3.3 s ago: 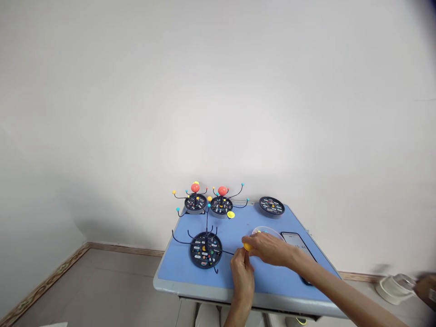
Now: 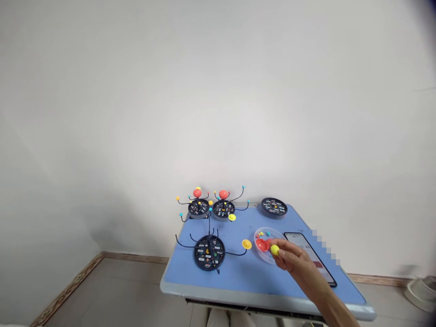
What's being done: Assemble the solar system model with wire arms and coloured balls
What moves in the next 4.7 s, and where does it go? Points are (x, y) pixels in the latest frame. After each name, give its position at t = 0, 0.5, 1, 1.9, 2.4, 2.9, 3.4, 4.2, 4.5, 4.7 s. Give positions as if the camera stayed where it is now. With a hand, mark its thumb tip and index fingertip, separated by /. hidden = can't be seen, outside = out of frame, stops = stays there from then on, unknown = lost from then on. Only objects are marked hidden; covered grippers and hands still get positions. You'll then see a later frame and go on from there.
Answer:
large yellow ball: (275, 249) (250, 280) (236, 273) (226, 268) (228, 268) (231, 267) (232, 266) (222, 266) (223, 265) (220, 263)
right hand: (277, 248)/(270, 244) (251, 279)/(245, 275) (235, 275)/(232, 272) (228, 267)/(224, 266) (228, 267)/(225, 268) (233, 266)/(229, 265) (234, 265)/(229, 266) (223, 264)/(219, 265) (223, 265)/(220, 265) (220, 263)/(217, 262)

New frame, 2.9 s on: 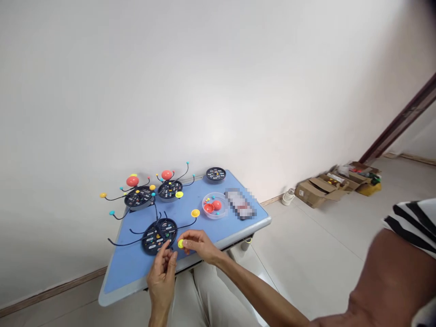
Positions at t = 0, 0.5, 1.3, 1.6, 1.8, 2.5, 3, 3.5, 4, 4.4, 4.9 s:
large yellow ball: (181, 243) (183, 241) (172, 247) (173, 245) (169, 245) (171, 247) (172, 247) (171, 247) (168, 243) (168, 245) (168, 247)
left hand: (176, 252)/(169, 240) (175, 251)/(165, 239) (172, 252)/(176, 246) (173, 253)/(177, 245) (172, 253)/(175, 243) (172, 252)/(177, 247) (172, 252)/(179, 249) (172, 252)/(180, 250) (172, 252)/(179, 244) (172, 251)/(181, 246) (172, 252)/(179, 250)
right hand: (182, 241)/(179, 243) (183, 240)/(180, 243) (172, 245)/(170, 247) (172, 246)/(171, 247) (168, 246)/(167, 246) (170, 248)/(168, 248) (171, 250)/(170, 247) (169, 249)/(169, 248) (167, 244)/(167, 244) (166, 246)/(167, 248) (166, 248)/(166, 249)

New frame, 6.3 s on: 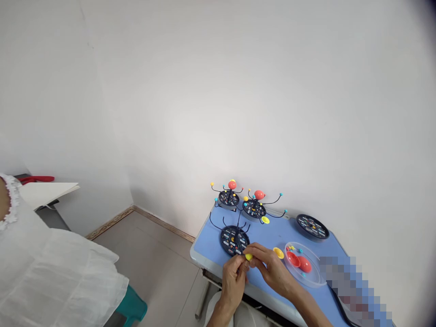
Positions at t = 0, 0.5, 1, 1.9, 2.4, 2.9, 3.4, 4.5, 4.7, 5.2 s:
large yellow ball: (249, 256) (249, 255) (250, 252) (250, 254) (250, 254) (249, 257) hidden (248, 254) (259, 262) (259, 262)
left hand: (247, 258)/(251, 272) (248, 261)/(252, 260) (244, 260)/(253, 263) (246, 258)/(252, 269) (247, 258)/(253, 266) (250, 258)/(253, 266) (250, 258)/(254, 266) (247, 258)/(250, 260) (237, 256)/(239, 251) (231, 253)/(233, 250)
right hand: (251, 257)/(242, 260) (248, 256)/(244, 255) (249, 251)/(243, 252) (249, 252)/(243, 255) (248, 253)/(245, 259) (252, 256)/(248, 266) unknown

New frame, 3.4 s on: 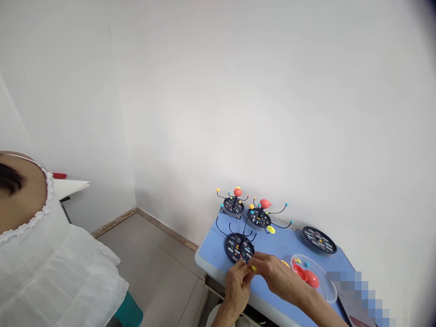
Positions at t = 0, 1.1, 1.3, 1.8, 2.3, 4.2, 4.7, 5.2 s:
large yellow ball: hidden (254, 264) (265, 274) stops
small teal ball: (306, 265) (306, 265) (306, 265) (306, 265) hidden (305, 300) outside (234, 262)
left hand: (255, 268)/(259, 277) (253, 268)/(255, 271) (242, 265)/(243, 260) (235, 261)/(237, 259) (238, 271)/(241, 268) unknown

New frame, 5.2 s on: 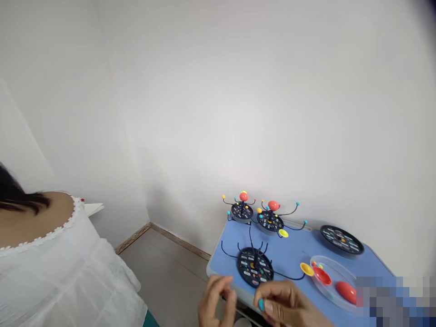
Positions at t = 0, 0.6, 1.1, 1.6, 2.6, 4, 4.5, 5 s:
small teal ball: (245, 272) (222, 235) (222, 240) (222, 241) hidden (225, 241) stops

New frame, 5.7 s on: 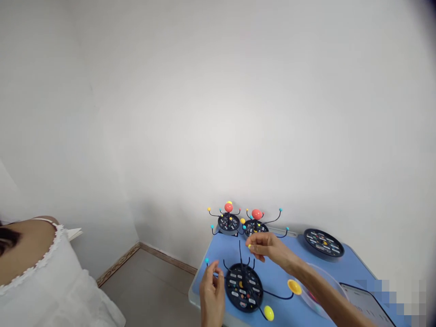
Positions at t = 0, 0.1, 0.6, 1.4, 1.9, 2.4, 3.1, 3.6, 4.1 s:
tiny yellow ball: (249, 246) (245, 238) (241, 236) (239, 238) (238, 241) (238, 241) hidden hidden (237, 239)
left hand: (220, 267)/(217, 261) (219, 261)/(220, 255) (232, 247)/(232, 245) (240, 246)/(243, 250) (241, 245)/(241, 252) (240, 245)/(241, 253) (240, 244)/(241, 252) (241, 244)/(241, 251) (234, 240)/(235, 245)
right hand: (249, 247)/(250, 248) (243, 241)/(244, 241) (239, 236)/(239, 237) (240, 240)/(237, 239) (241, 243)/(238, 243) (239, 241)/(236, 243) (243, 242)/(240, 249) (240, 240)/(240, 245) unknown

